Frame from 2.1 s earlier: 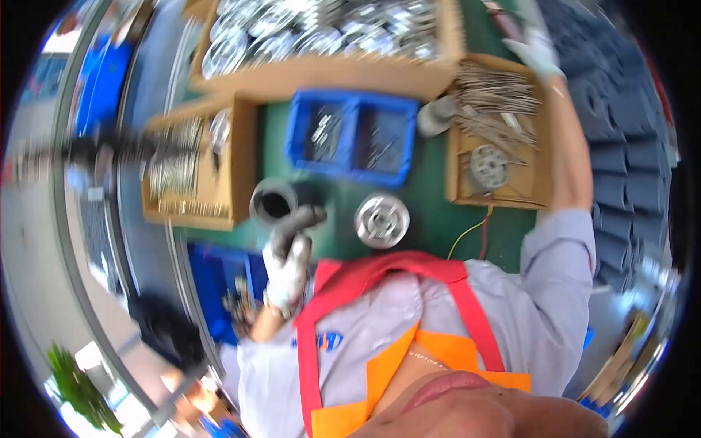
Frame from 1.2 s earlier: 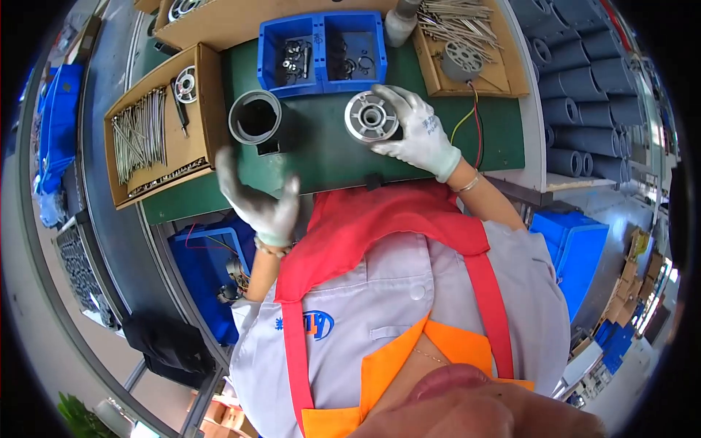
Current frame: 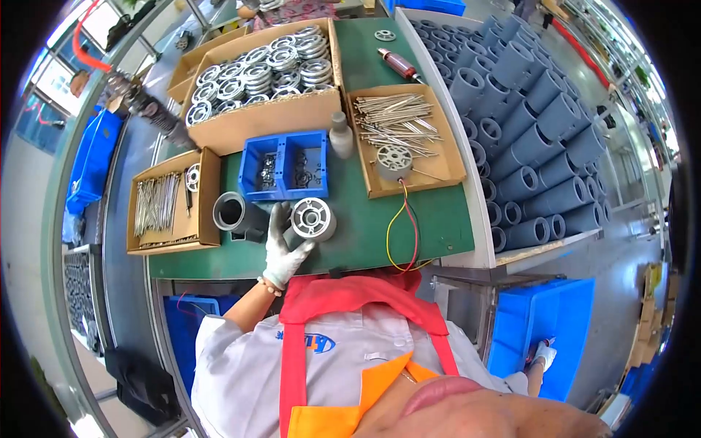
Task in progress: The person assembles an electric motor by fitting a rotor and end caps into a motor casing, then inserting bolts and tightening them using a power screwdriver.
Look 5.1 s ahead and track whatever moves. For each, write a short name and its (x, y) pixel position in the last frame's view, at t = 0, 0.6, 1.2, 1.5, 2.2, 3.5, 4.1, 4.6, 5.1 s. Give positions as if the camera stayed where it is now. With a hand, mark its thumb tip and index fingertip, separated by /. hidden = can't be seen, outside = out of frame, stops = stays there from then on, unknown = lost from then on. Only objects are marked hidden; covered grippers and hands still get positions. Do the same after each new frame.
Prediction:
silver front end cap: (312, 219) (309, 224) (303, 229) (291, 224) (282, 228) (286, 242) (286, 242) hidden hidden
red rotor with copper commutator: (533, 355) (571, 347) (412, 232) (391, 243) (360, 228) (311, 211) hidden hidden (307, 233)
gray cylindrical motor casing: (239, 216) (239, 216) (239, 216) (239, 216) (239, 216) (239, 222) (227, 180) (248, 212) (300, 234)
left hand: (314, 243)/(277, 205) (309, 235)/(276, 198) (328, 252)/(294, 205) (327, 254)/(296, 205) (326, 248)/(304, 208) (243, 223)/(225, 201) (228, 201)/(181, 118) (262, 230)/(262, 168) (313, 259)/(306, 199)
right hand: (538, 342)/(546, 349) (588, 342)/(583, 332) (370, 242)/(393, 208) (353, 250)/(361, 213) (309, 230)/(304, 205) (262, 192)/(270, 142) (339, 220)/(328, 152) (239, 216)/(237, 181) (280, 136)/(285, 119)

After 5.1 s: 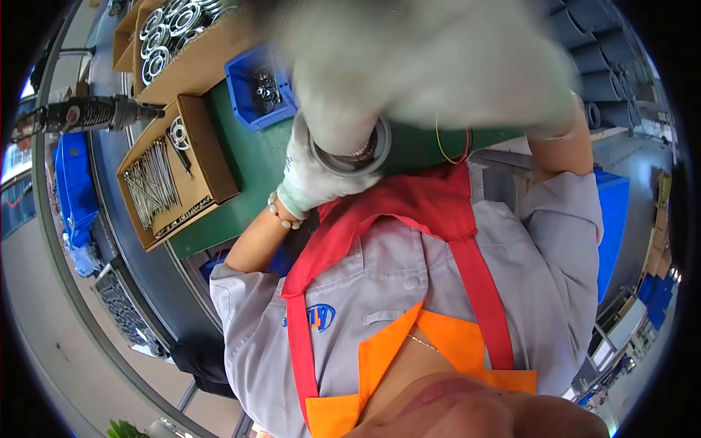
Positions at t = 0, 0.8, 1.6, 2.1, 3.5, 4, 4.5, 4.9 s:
red rotor with copper commutator: (356, 150) (382, 145) (366, 141) (351, 136) stops
gray cylindrical motor casing: (350, 155) (373, 148) (365, 144) (359, 144) stops
gray rear end cap with wires: (423, 41) (423, 41) (423, 41) (423, 41) (442, 98) (392, 88) (402, 60) (398, 74)
left hand: (372, 181)/(341, 106) (366, 155)/(331, 112) (365, 174)/(327, 120) (329, 78)/(320, 69) (328, 164)/(342, 154) (346, 164)/(334, 114) (311, 189)/(278, 90) (239, 224)/(222, 122)
right hand: (341, 4)/outside (395, 148)/(361, 66) (379, 179)/(364, 87) (488, 57)/(491, 34) (477, 140)/(448, 55) (389, 154)/(396, 43) (410, 155)/(435, 8) (391, 137)/outside

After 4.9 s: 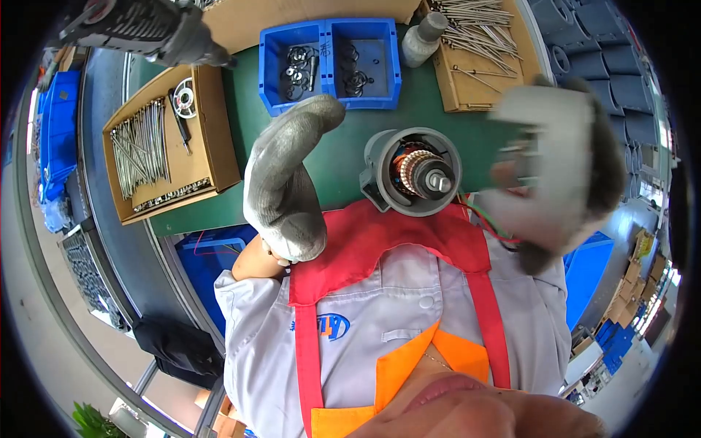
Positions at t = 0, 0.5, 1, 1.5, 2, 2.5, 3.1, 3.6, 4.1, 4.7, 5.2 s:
gray cylindrical motor casing: (409, 171) (409, 171) (401, 174) (392, 177) (383, 181) (385, 195) (385, 195) (385, 195) (385, 195) (385, 195) hidden
gray rear end cap with wires: (542, 166) (598, 158) (434, 184) (435, 185) (429, 181) (435, 178) (435, 178) (435, 178) (435, 178) (435, 178) (441, 186)
long steel bolt: hidden hidden hidden hidden hidden hidden (285, 129) (448, 16) (494, 119) (533, 174) (560, 146)
long steel bolt: (478, 80) (478, 80) (478, 80) (478, 80) (478, 80) (478, 80) (470, 72) (590, 171) (553, 224) (558, 255) (514, 249)
left hand: (302, 269)/(300, 123) (228, 235)/(231, 143) (318, 232)/(321, 138) (426, 210)/(428, 139) (179, 132)/(173, 133) (164, 141)/(166, 150) (236, 158)/(258, 128) (449, 124)/(488, 41) (434, 99)/(401, 55) (547, 168)/(509, 140) (467, 228)/(475, 180)
right hand: (497, 212)/(585, 103) (478, 176)/(517, 83) (416, 246)/(450, 148) (410, 229)/(449, 153) (407, 239)/(446, 147) (543, 173)/(559, 91) (488, 83)/(489, 76) (634, 189)/(644, 175) (575, 256)/(596, 245) (562, 303)/(572, 288) (490, 272)/(488, 260)

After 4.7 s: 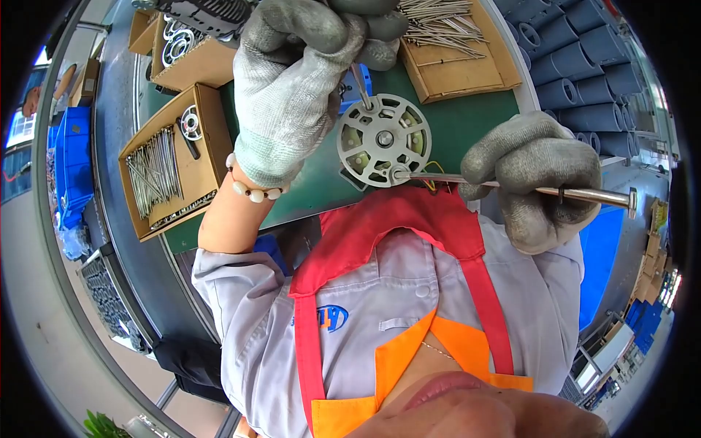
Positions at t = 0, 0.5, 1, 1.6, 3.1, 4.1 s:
gray cylindrical motor casing: (353, 175) hidden hidden hidden (345, 161) (337, 114)
gray rear end cap with wires: (384, 140) (384, 143) (406, 149) (404, 149) (397, 151) (406, 169)
long steel bolt: (353, 60) (442, 57) (416, 51) (388, 77) (361, 85) (382, 100)
long steel bolt: (526, 187) (481, 200) (437, 178) (417, 182) (410, 188) (407, 210)
left hand: (360, 51)/(318, 48) (390, 155)/(383, 112) (395, 188)/(357, 102) (406, 196)/(353, 101) (381, 184)/(348, 91) (369, 179)/(370, 102)
right hand: (511, 203)/(508, 175) (437, 203)/(424, 184) (405, 200)/(389, 173) (426, 199)/(398, 164) (388, 95)/(355, 57) (399, 140)/(375, 112)

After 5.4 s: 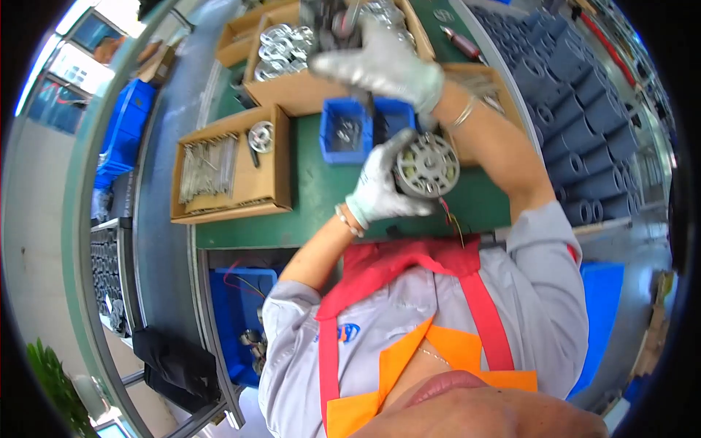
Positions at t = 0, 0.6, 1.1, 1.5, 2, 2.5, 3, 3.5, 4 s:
gray cylindrical motor casing: hidden (418, 205) (422, 200) (423, 200) (425, 201) (435, 195) (444, 188) (444, 190) (442, 182)
gray rear end cap with wires: (426, 165) (416, 176) (427, 170) (429, 170) (427, 166) (424, 165) (421, 165) stops
black pneumatic power screwdriver: (342, 38) (462, 113) (425, 63) (423, 67) (428, 61) (348, 104) (392, 28) (348, 48) (359, 3)
left hand: (427, 211)/(408, 135) (406, 183)/(401, 143) (415, 186)/(403, 140) (420, 188)/(405, 139) (417, 182)/(400, 135) (353, 172)/(355, 162) (409, 180)/(392, 134) (410, 186)/(387, 139) (428, 211)/(423, 163)
right hand: (316, 65)/(325, 43) (428, 152)/(417, 92) (445, 38)/(401, 39) (407, 79)/(406, 66) (426, 79)/(419, 53) (424, 180)/(409, 124) (434, 68)/(428, 25) (411, 95)/(403, 57) (459, 179)/(451, 143)

